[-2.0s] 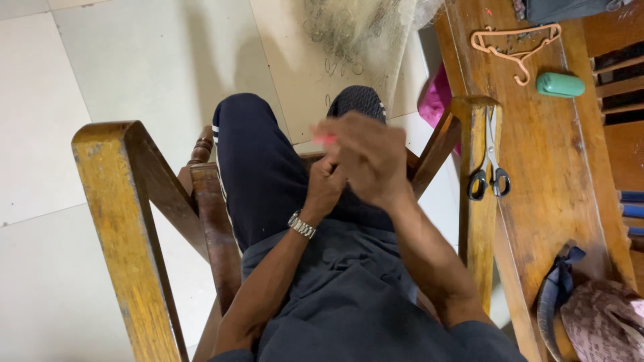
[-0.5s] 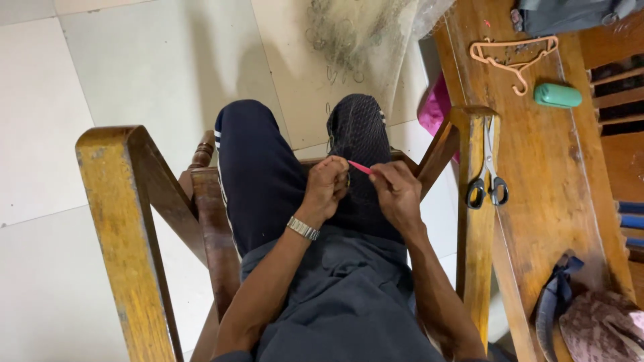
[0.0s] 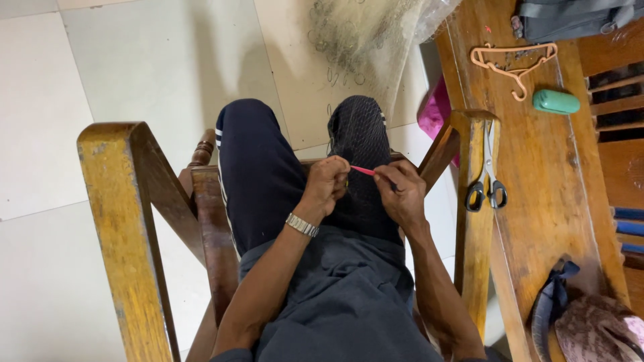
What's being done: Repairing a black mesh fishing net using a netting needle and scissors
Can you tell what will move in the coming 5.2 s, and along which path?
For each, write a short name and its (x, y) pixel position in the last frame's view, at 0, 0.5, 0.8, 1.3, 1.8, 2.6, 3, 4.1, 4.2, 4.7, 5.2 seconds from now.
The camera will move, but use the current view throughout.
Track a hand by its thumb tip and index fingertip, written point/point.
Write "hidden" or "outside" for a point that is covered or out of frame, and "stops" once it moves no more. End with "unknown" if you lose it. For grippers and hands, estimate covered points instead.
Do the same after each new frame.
pink netting needle: (368, 172) (358, 165) (349, 151) (367, 106) (234, 297) (369, 169) (365, 175) (354, 115) (371, 108) (422, 99) (426, 99)
fine mesh fishing net: (360, 143) (362, 141) (365, 134) (367, 155) (367, 152) (363, 145) (360, 145) (364, 177) (356, 153) stops
left hand: (349, 168)/(348, 170) (352, 170)/(350, 170) (352, 167)/(355, 167) (355, 166)/(358, 166) (351, 172)/(350, 179) (341, 169)/(334, 161) (340, 166)/(332, 160) (351, 176)/(351, 173) (348, 173)/(348, 170) stops
right hand: (375, 172)/(375, 170) (366, 167)/(365, 161) (360, 160)/(356, 147) (359, 109)/(360, 114) (251, 280)/(236, 279) (373, 177)/(365, 172) (369, 182)/(361, 180) (353, 105)/(345, 101) (371, 98)/(363, 94) (425, 90)/(416, 83) (428, 92)/(418, 84)

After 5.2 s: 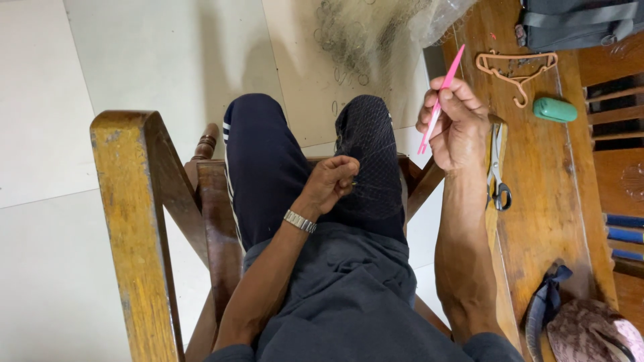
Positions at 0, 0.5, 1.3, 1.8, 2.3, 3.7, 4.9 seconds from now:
pink netting needle: (442, 99) (447, 99) (376, 169) (371, 168) (363, 156) (399, 80) (370, 107)
fine mesh fishing net: (369, 149) (370, 148) (371, 143) (370, 141) (369, 134) (374, 153) (372, 153)
right hand: (444, 92)/(435, 84) (447, 95)/(439, 85) (388, 168)/(380, 165) (379, 170)/(376, 157) (362, 158)/(364, 154) (402, 67)/(395, 77) (375, 113)/(369, 112)

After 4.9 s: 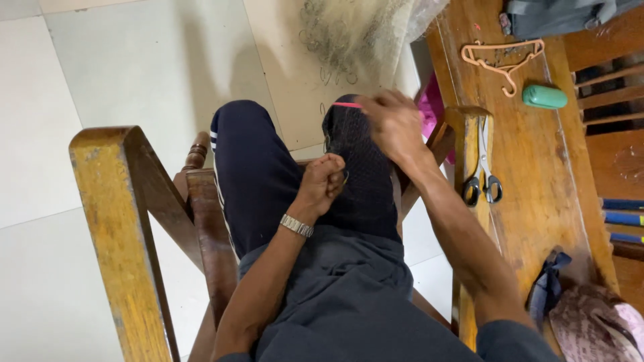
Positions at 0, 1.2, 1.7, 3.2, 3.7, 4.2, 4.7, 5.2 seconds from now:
pink netting needle: (353, 106) (352, 146) (379, 102) (256, 167) (365, 169) (365, 166) (350, 157) (365, 163)
fine mesh fishing net: (359, 151) (361, 128) (365, 152) (363, 137) (359, 139) (361, 135) stops
left hand: (342, 163)/(341, 164) (357, 164)/(358, 166) (353, 166)/(354, 167) (348, 172)/(346, 173) (348, 167)/(348, 167) (348, 167)/(347, 166) (352, 169)/(350, 168) (354, 168)/(352, 168)
right hand: (359, 111)/(352, 110) (355, 155)/(355, 143) (374, 98)/(370, 98) (288, 151)/(273, 148) (371, 170)/(368, 164) (373, 167)/(371, 163) (361, 158)/(361, 152) (372, 162)/(373, 158)

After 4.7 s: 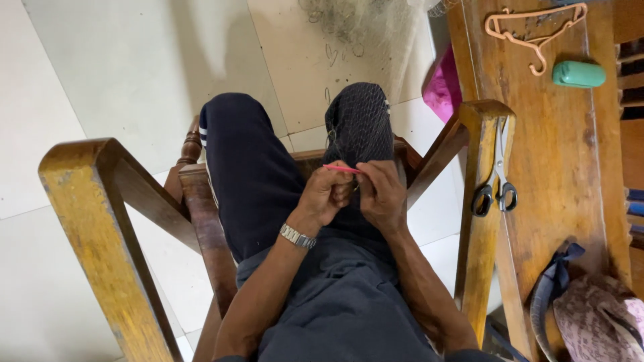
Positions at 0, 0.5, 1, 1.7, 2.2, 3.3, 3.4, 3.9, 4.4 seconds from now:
pink netting needle: (348, 169) (365, 175) (340, 162) (252, 318) (230, 284) (363, 179) (353, 183) (343, 181) (318, 216)
fine mesh fishing net: (361, 136) (364, 138) (363, 130) (367, 150) (365, 153) (363, 144) (363, 140) (363, 137) (366, 153)
left hand: (351, 178)/(350, 176) (353, 178)/(351, 176) (352, 173)/(349, 177) (349, 185)/(346, 191) (340, 193)/(343, 203) (333, 173)/(337, 179) (336, 174)/(339, 178) (336, 174)/(341, 182) (336, 178)/(345, 182)
right hand: (360, 170)/(360, 164) (373, 174)/(374, 170) (360, 157)/(359, 151) (285, 291)/(267, 295) (269, 274)/(250, 272) (373, 176)/(371, 173) (365, 178)/(362, 169) (345, 179)/(336, 176) (317, 226)/(310, 224)

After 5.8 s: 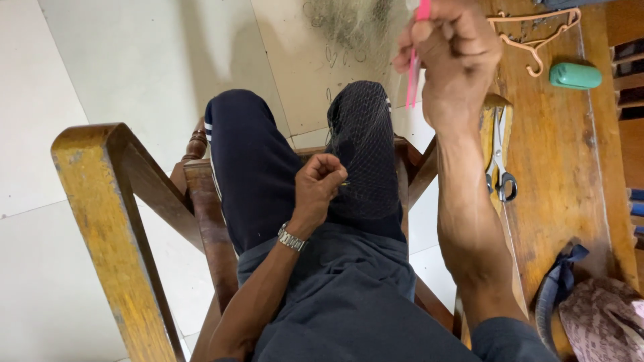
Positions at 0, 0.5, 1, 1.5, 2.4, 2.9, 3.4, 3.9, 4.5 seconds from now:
pink netting needle: (416, 50) (385, 107) (415, 94) (397, 107) (392, 142) (382, 123) (333, 147) (309, 138) (226, 124)
fine mesh fishing net: (365, 143) (362, 142) (364, 145) (364, 144) (364, 133) (349, 131) (347, 102) (365, 100) (367, 138)
left hand: (345, 171)/(338, 168) (336, 166)/(334, 160) (341, 162)/(340, 154) (342, 158)/(338, 150) (365, 163)/(365, 160) (354, 155)/(352, 153) (355, 157)/(354, 157) (355, 161)/(357, 158) (357, 162)/(349, 155)
right hand: (414, 24)/(416, 27) (389, 114)/(384, 108) (413, 100)/(409, 90) (398, 115)/(394, 104) (408, 140)/(398, 145) (374, 123)/(376, 128) (343, 143)/(343, 145) (312, 144)/(310, 137) (239, 130)/(227, 124)

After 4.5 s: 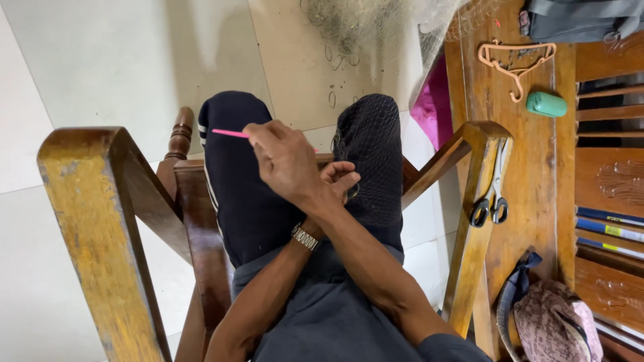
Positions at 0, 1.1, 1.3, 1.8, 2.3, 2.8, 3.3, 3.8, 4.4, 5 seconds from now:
pink netting needle: (241, 135) (234, 167) (233, 172) (233, 173) (250, 183) (379, 163) (376, 173) (362, 161) (380, 136) (270, 257)
fine mesh fishing net: (370, 151) (371, 151) (370, 150) (370, 150) (371, 149) (367, 140) (372, 142) (372, 138) (364, 143) (373, 151)
left hand: (358, 174)/(351, 165) (357, 174)/(357, 168) (352, 173)/(355, 168) (354, 169)/(354, 165) (353, 166)/(353, 163) (359, 169)/(360, 168) (364, 172)/(363, 171) (366, 172)/(366, 171) (367, 170)/(368, 170) (365, 176)/(364, 181)
right hand: (256, 142)/(244, 135) (244, 170)/(230, 166) (242, 172)/(229, 170) (241, 175)/(228, 171) (245, 184)/(238, 185) (390, 164)/(391, 166) (385, 178)/(385, 173) (377, 170)/(376, 158) (372, 137)/(372, 133) (284, 242)/(281, 244)

